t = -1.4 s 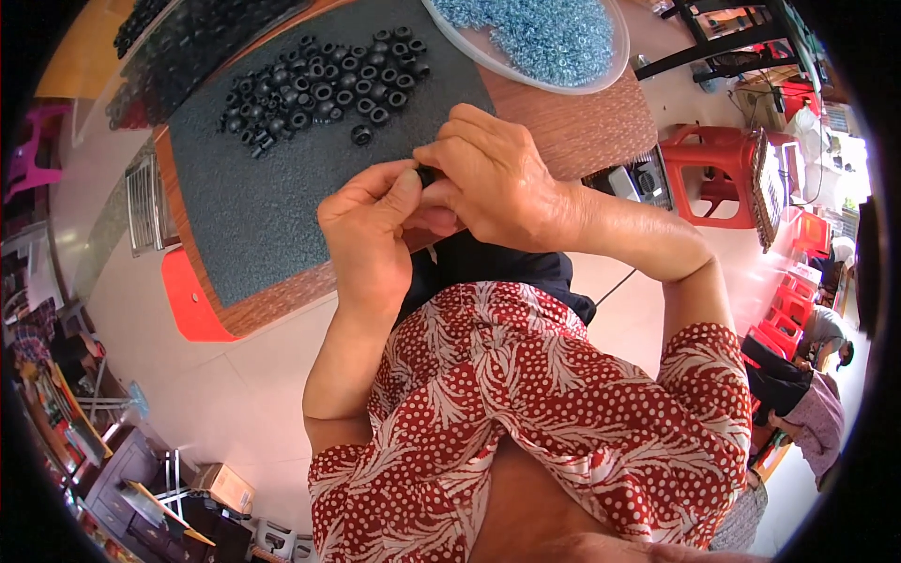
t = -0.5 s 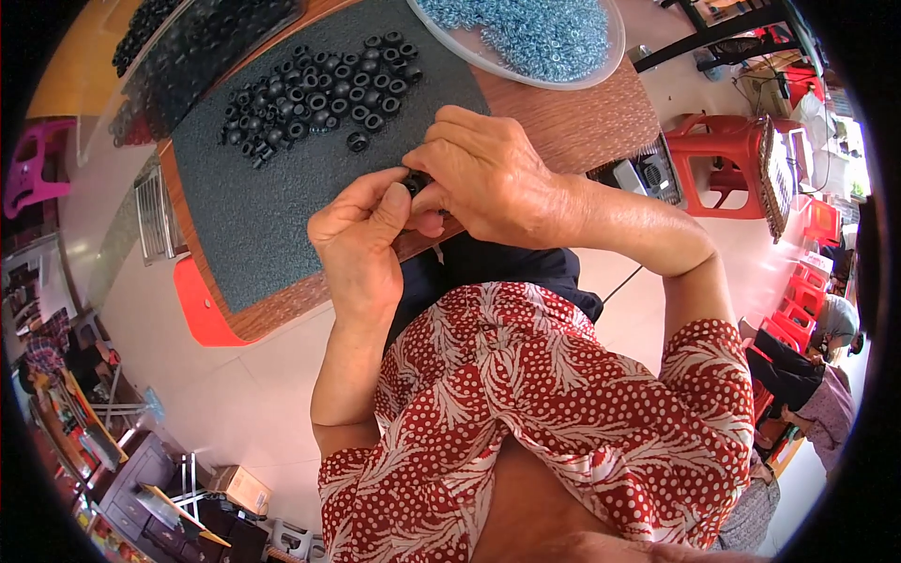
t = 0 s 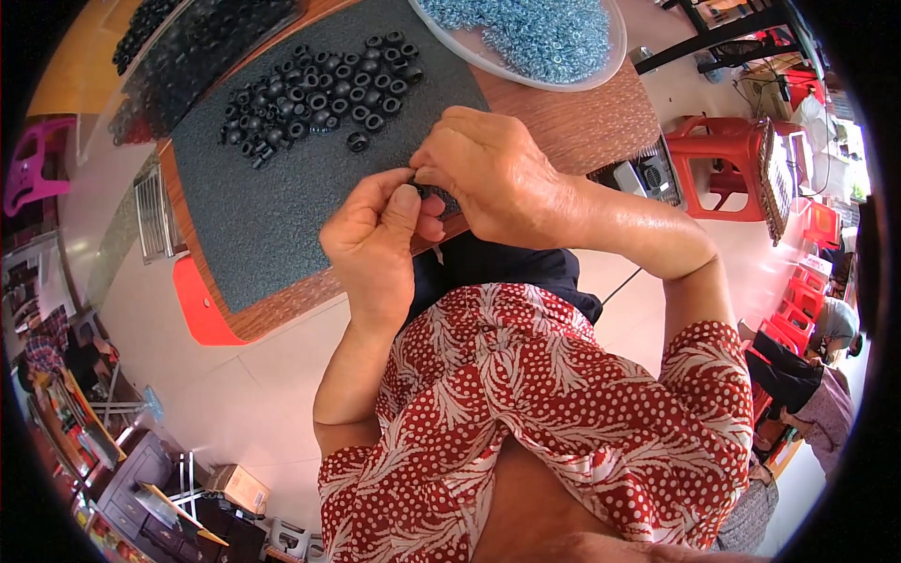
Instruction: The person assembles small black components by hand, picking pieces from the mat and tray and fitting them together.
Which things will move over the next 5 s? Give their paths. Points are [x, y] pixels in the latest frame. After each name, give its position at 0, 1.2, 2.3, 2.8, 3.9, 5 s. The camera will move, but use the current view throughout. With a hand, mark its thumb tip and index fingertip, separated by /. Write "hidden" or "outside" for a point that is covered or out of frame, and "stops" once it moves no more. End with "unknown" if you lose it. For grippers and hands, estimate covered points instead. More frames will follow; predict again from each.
black round plastic bead: [420, 189] [423, 185] [419, 179] [430, 194] [418, 191] [401, 181]
left hand: [410, 182]/[417, 172] [410, 185]/[417, 174] [406, 182]/[411, 171] [407, 190]/[437, 203] [393, 191]/[421, 188] [383, 174]/[409, 187]
right hand: [437, 201]/[443, 174] [443, 202]/[428, 161] [438, 195]/[430, 162] [447, 203]/[468, 181] [430, 208]/[444, 180] [422, 186]/[432, 166]

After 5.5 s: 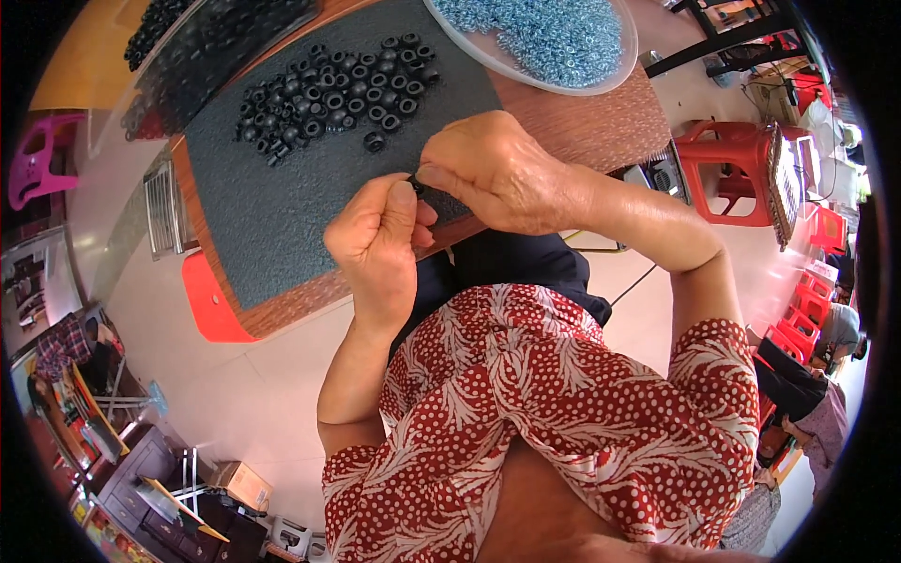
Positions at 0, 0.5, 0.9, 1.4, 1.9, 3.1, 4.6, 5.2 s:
black round plastic bead: [414, 184] [420, 179] [418, 180] [455, 103] hidden hidden hidden hidden
left hand: [407, 180]/[419, 179] [396, 176]/[421, 186] [391, 175]/[422, 189] [365, 179]/[374, 170] [337, 161]/[328, 140] [394, 186]/[387, 167] [383, 157]/[390, 142] [370, 158]/[383, 147]
right hand: [429, 185]/[452, 178] [436, 200]/[436, 173] [440, 211]/[456, 189] [468, 125]/[486, 107] outside [441, 165]/[428, 145] [426, 154]/[416, 166] [415, 172]/[413, 177]

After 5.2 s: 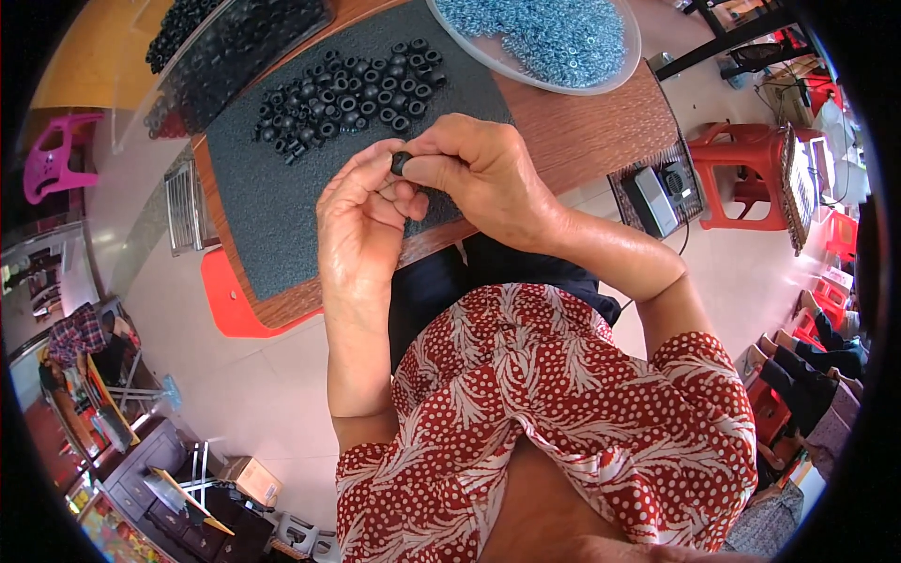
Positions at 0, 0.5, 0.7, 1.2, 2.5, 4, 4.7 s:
black round plastic bead: [401, 163] [396, 172] [399, 174] [404, 171] [418, 177] [414, 174] [392, 181]
left hand: [375, 155]/[389, 144] [376, 157]/[386, 147] [378, 159]/[387, 146] [393, 177]/[409, 161] [415, 178]/[418, 164] [405, 180]/[416, 158] [383, 184]/[393, 162]
right hand: [418, 168]/[417, 173] [419, 174]/[406, 159] [418, 183]/[408, 160] [441, 189]/[420, 173] [506, 57]/[512, 49] [419, 169]/[450, 174] [407, 174]/[438, 179]

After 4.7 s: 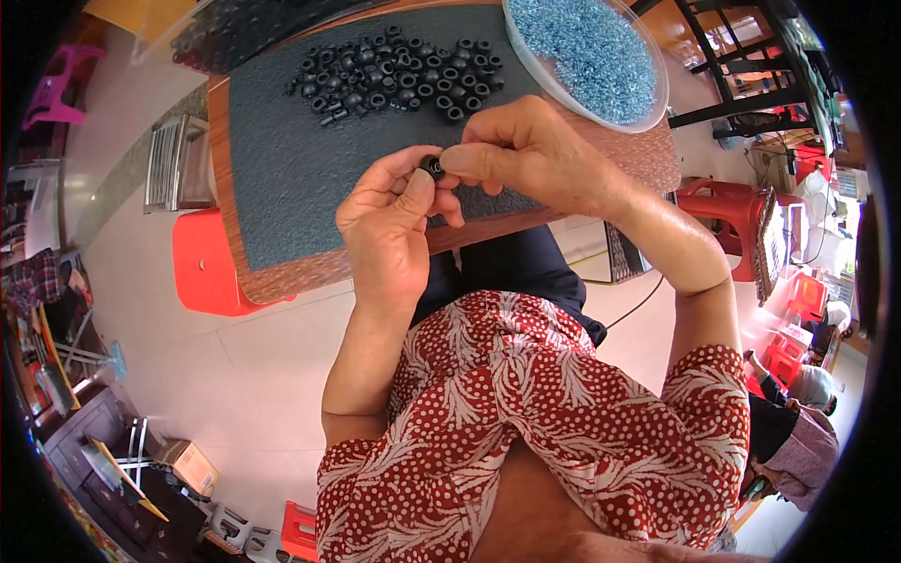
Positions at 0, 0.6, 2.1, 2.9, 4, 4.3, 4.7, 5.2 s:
black round plastic bead: [432, 167] [386, 190] [444, 160] [471, 165] [478, 171] [483, 170] [490, 180] [472, 163]
left hand: [423, 169]/[434, 150] [380, 189]/[389, 173] [436, 165]/[442, 143] [465, 168]/[467, 148] [471, 171]/[470, 154] [475, 165]/[478, 156] [476, 165]/[485, 164] [456, 147]/[467, 155]
right hand: [455, 163]/[476, 176] [376, 118]/[364, 110] [478, 153]/[470, 141] [501, 158]/[496, 146] [501, 158]/[498, 149] [501, 163]/[498, 150] [509, 176]/[506, 157] [489, 185]/[488, 146]

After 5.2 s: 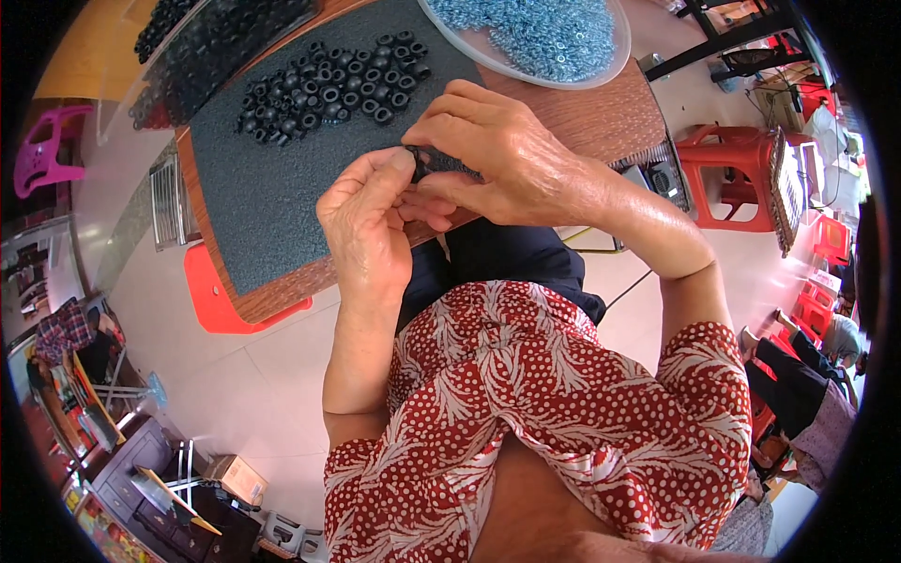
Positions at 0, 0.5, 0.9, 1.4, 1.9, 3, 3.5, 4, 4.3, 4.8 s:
black round plastic bead: [415, 163] [415, 176] [417, 184] [419, 188] [423, 189] [431, 185] [440, 193] [441, 201] [439, 205] [439, 197]
left hand: [395, 152]/[413, 155] [400, 176]/[416, 163] [409, 188]/[412, 167] [415, 191]/[413, 170] [424, 193]/[421, 172] [423, 185]/[426, 170] [434, 191]/[441, 182] [423, 187]/[440, 182] [419, 191]/[429, 181] [431, 198]/[452, 193]
right hand: [437, 182]/[427, 143] [444, 193]/[425, 155] [445, 196]/[428, 158] [454, 209]/[443, 173] [453, 198]/[449, 177] [457, 209]/[445, 168] [465, 213]/[448, 174] [453, 223]/[454, 189] [449, 218]/[435, 174] [455, 209]/[461, 185]

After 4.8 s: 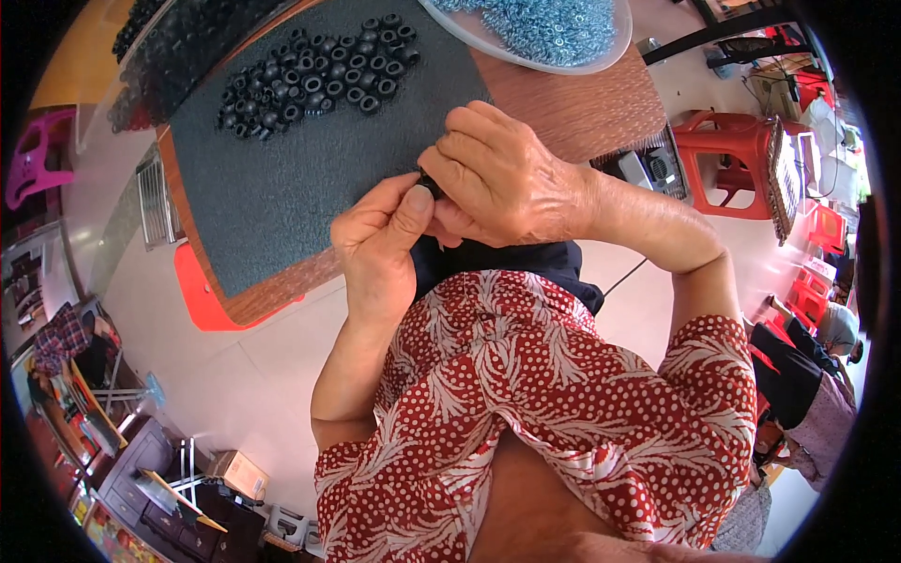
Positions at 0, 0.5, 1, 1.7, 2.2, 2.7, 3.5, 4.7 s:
black round plastic bead: hidden hidden hidden hidden hidden hidden [343, 169] [314, 186]
left hand: [419, 186]/[442, 180] [425, 182]/[451, 179] [409, 181]/[436, 173] [267, 158]/[251, 135] [308, 133]/[299, 123] [318, 132]/[310, 113] [324, 166]/[336, 144] [306, 192]/[307, 167]

